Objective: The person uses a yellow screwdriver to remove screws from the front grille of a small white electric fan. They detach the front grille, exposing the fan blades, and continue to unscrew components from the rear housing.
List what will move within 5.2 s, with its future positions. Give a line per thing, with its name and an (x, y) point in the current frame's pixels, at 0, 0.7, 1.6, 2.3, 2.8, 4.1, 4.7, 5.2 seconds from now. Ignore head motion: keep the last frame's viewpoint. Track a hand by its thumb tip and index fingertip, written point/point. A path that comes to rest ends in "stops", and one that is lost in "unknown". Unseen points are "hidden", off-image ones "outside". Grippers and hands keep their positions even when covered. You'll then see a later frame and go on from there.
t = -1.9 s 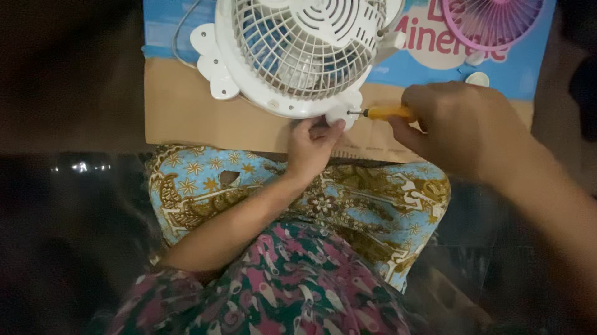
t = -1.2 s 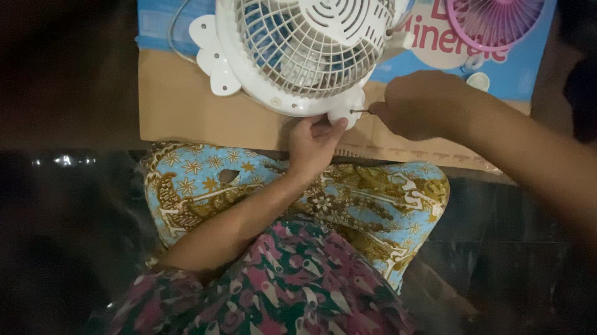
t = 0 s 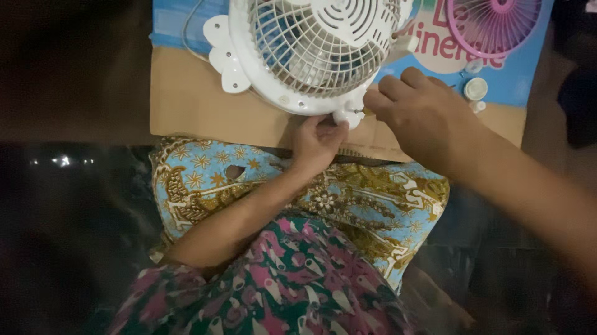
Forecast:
small white electric fan with pink bow: (310, 40) (319, 20) stops
yellow-handled screwdriver: (368, 111) (392, 95) (378, 102) (377, 96) (377, 93) (380, 79) (374, 88) (379, 82)
left hand: (346, 124)/(340, 114) (382, 110)/(389, 91) (381, 112)/(386, 96) (379, 108)/(381, 92) (375, 111)/(374, 90) (374, 104)/(364, 87) (372, 96)/(366, 83) (380, 104)/(380, 85)
right hand: (399, 118)/(376, 105) (382, 104)/(403, 100) (390, 109)/(391, 92) (394, 112)/(400, 88) (391, 112)/(388, 82) (374, 85)/(400, 88) (366, 95)/(389, 93) (382, 94)/(394, 87)

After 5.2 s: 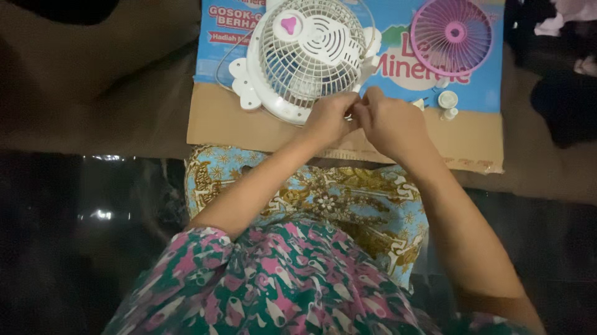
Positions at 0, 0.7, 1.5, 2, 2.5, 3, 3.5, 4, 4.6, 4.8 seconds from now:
small white electric fan with pink bow: (306, 58) (306, 58) (312, 56) (312, 57) (315, 58) (310, 61) (307, 43) (365, 21) (411, 33) (413, 42)
left hand: (363, 120)/(361, 106) (230, 55)/(226, 48) (240, 63)/(240, 59) (241, 66)/(238, 63) (243, 66)/(237, 65) (242, 56)/(239, 61) (251, 28)/(253, 22) (393, 15)/outside (503, 51)/(477, 19) (516, 48)/(497, 20)
right hand: (361, 111)/(371, 105) (378, 82)/(388, 71) (385, 58)/(378, 57) (392, 62)/(385, 61) (391, 59)/(390, 53) (289, 82)/(314, 30) (302, 61)/(342, 9) (401, 41)/(400, 31) (488, 75)/(478, 51) (492, 73)/(481, 58)

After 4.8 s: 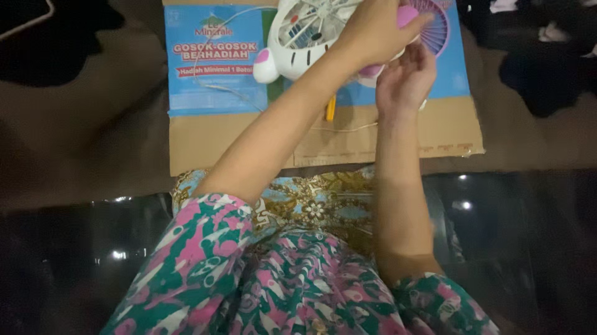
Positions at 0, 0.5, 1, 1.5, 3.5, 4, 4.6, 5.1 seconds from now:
small white electric fan with pink bow: (331, 28) (316, 41) (320, 45) (326, 35) (334, 30) (348, 32) (341, 30) (334, 31)
left hand: (431, 19)/outside (369, 9)/(353, 16) (336, 3)/(330, 4) outside unknown
right hand: (424, 48)/(411, 35) (454, 76)/(444, 71) (423, 91)/(423, 90) (394, 53)/(394, 51) (387, 22)/(387, 4) (332, 71)/outside (339, 57)/outside (341, 61)/outside

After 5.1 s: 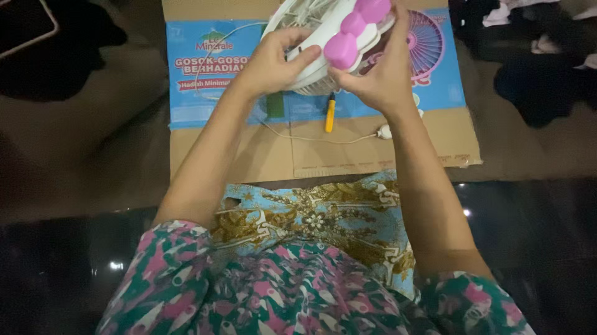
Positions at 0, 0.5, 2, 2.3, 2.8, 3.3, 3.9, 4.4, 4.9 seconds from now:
yellow-handled screwdriver: (330, 108) (330, 108) (339, 105) (423, 84) (413, 80) (403, 67) (384, 75) (393, 62) (386, 70)
left hand: (322, 51)/(324, 36) (331, 64)/(332, 33) (336, 74)/(319, 39) (339, 74)/(319, 31) (346, 80)/(328, 34) (342, 79)/(326, 40) (333, 68)/(318, 36) (347, 83)/(335, 48) (347, 79)/(330, 49)
right hand: (333, 70)/(386, 2) (344, 68)/outside (336, 107)/(347, 111) (438, 101)/(433, 92) (421, 91)/(430, 68) (403, 75)/(419, 60) (387, 78)/(379, 93) (401, 56)/(423, 55) (388, 81)/(412, 81)

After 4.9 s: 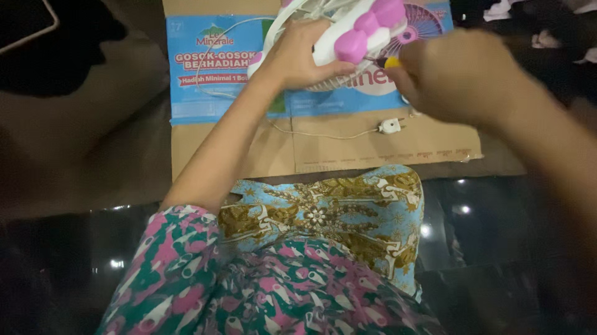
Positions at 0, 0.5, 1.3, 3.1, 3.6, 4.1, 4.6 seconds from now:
small white electric fan with pink bow: (328, 39) (330, 41) (341, 47) hidden hidden hidden (329, 27)
yellow-handled screwdriver: (392, 63) (399, 85) (413, 90) (346, 46) (345, 48) (354, 49) (365, 45)
right hand: (395, 75)/(419, 75) (395, 93)/(402, 84) (422, 105)/(444, 105) (345, 54)/(341, 55) (358, 45)/(338, 68) (351, 46)/(349, 50) (357, 47)/(368, 36)

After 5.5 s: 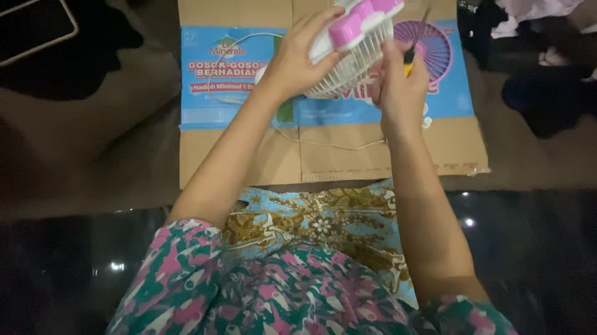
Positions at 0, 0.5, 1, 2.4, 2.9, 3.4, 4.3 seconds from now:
small white electric fan with pink bow: (340, 48) (340, 49) (341, 47) (331, 55) (334, 56) (336, 57) (337, 61)
yellow-handled screwdriver: (409, 61) (409, 60) (395, 61) (397, 67) (422, 100) (430, 74) (417, 76)
left hand: (343, 54)/(338, 9) (372, 61)/(364, 21) (372, 46)/(370, 19) (359, 41)/(354, 29) (368, 78)/(369, 31) (371, 80)/(373, 38) (374, 85)/(377, 46)
right hand: (383, 44)/(378, 56) (395, 42)/(388, 46) (380, 51)/(395, 34) (364, 75)/(400, 38) (416, 102)/(415, 84) (425, 84)/(424, 67) (425, 80)/(406, 68)

